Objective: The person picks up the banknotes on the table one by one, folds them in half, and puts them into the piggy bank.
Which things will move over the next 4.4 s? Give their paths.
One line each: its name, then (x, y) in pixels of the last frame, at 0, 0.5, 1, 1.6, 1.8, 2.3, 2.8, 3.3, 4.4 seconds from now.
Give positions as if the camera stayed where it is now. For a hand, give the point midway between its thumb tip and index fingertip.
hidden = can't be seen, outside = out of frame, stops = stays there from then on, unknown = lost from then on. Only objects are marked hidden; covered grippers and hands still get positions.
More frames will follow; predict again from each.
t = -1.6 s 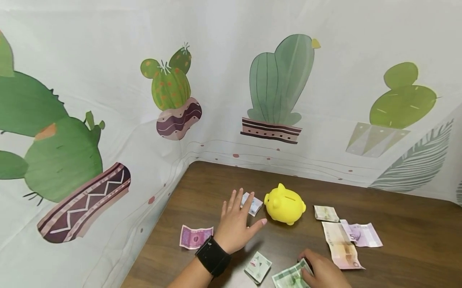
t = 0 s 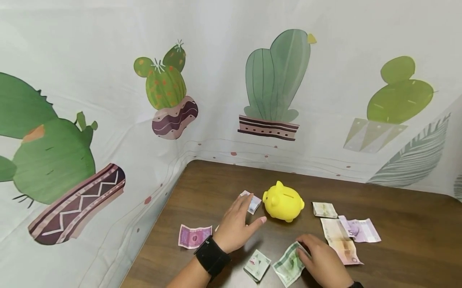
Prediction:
green banknote: (290, 265) (290, 256) (288, 242) (284, 226) (282, 223) (283, 220) (281, 213) (278, 214) (274, 217)
left hand: (255, 205) (259, 210) (267, 219) (271, 222) (271, 218) (269, 206) (273, 216) (272, 218) (265, 207)
right hand: (292, 246) (293, 238) (292, 226) (290, 211) (290, 208) (291, 206) (289, 203) (283, 208) (274, 216)

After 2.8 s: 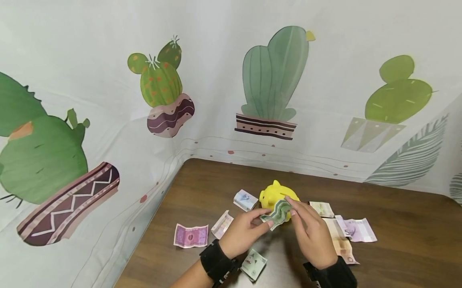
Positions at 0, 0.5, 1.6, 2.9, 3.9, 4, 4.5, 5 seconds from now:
left hand: (270, 216) (268, 218) (261, 206) (266, 214) (267, 221) (266, 220) (265, 213) (269, 219)
right hand: (285, 203) (280, 208) (270, 216) (272, 218) stops

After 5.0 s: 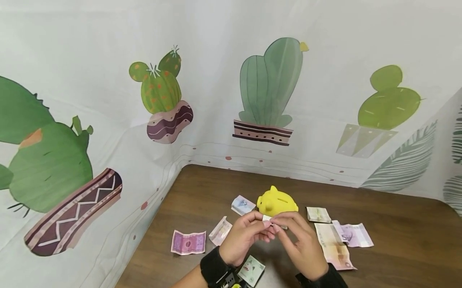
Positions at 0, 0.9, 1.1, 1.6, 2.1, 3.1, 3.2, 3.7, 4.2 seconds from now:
green banknote: (269, 220) (277, 222) (278, 222) (289, 211) (291, 199) (282, 196) stops
right hand: (270, 224) (278, 221) (278, 220) (289, 210) (288, 197) (277, 194) (277, 195) (279, 199) (278, 204)

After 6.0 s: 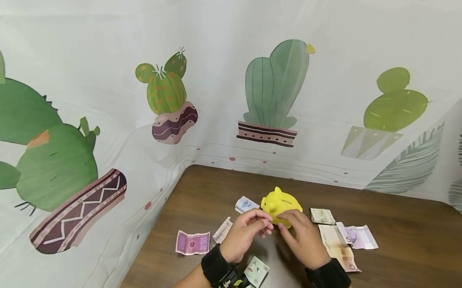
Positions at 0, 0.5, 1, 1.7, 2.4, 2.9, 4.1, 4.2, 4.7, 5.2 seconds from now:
folded pale green banknote: (256, 271) (256, 271) (255, 271) (253, 272) (256, 262) (263, 245) (273, 224) (274, 224) (280, 226) (279, 220)
right hand: (275, 221) (257, 253) (259, 275) (260, 277) (261, 266) (268, 250) (280, 219) (282, 218) (287, 216) (286, 217)

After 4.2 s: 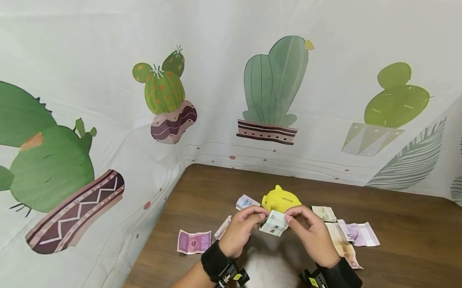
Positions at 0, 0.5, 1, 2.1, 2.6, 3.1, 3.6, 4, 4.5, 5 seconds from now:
folded pale green banknote: (274, 223) (280, 224) (279, 219) (275, 222) (268, 214) (271, 218) (271, 219) (270, 218) (272, 224) (277, 222)
left hand: (264, 214) (268, 218) (263, 213) (266, 217) (257, 208) (266, 214) (265, 213) (261, 207) (265, 212) (266, 215)
right hand: (282, 216) (287, 215) (286, 216) (276, 219) (273, 223) (275, 222) (275, 219) (271, 221) (271, 222) (276, 224)

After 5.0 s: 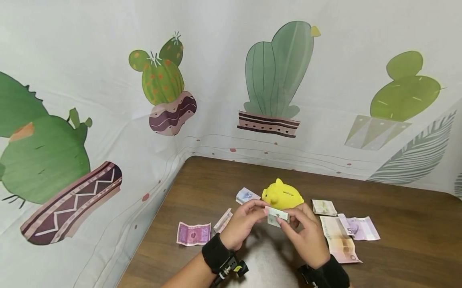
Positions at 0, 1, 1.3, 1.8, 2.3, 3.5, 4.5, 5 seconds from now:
left hand: (266, 209) (269, 216) (268, 214) (270, 213) (272, 217) (270, 216) (272, 219) (271, 220)

